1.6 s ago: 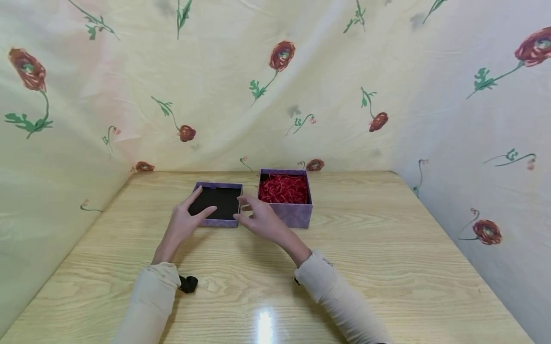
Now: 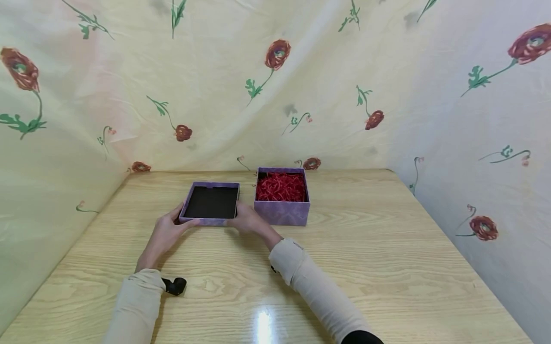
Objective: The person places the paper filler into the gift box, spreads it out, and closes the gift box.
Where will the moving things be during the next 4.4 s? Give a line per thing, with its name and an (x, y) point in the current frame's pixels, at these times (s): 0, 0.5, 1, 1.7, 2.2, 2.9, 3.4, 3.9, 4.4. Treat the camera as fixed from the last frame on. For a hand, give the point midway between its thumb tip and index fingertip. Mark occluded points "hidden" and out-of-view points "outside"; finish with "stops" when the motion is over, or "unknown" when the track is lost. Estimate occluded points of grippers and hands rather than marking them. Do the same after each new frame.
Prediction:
purple gift box lid with ribbon bow: (210, 204) (210, 203) (208, 196) (209, 189) (213, 182) (237, 174) (251, 172) (266, 172) (274, 171)
left hand: (199, 210) (199, 209) (196, 203) (197, 198) (200, 191) (225, 181) (240, 179) (255, 178) (264, 178)
right hand: (233, 212) (233, 207) (234, 198) (240, 195) (243, 187) (265, 179) (281, 177) (296, 177) (304, 177)

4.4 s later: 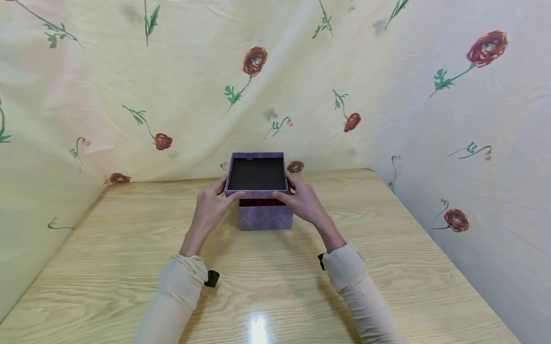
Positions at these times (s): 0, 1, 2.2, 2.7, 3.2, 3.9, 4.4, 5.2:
purple gift box lid with ribbon bow: (257, 176) (263, 167) (267, 160) (269, 163) (269, 168) (266, 179) (265, 183) (266, 189)
left hand: (247, 183) (251, 177) (250, 163) (248, 165) (250, 169) (254, 186) (253, 194) (254, 199)
right hand: (286, 180) (296, 172) (299, 161) (309, 165) (304, 167) (299, 186) (298, 193) (296, 198)

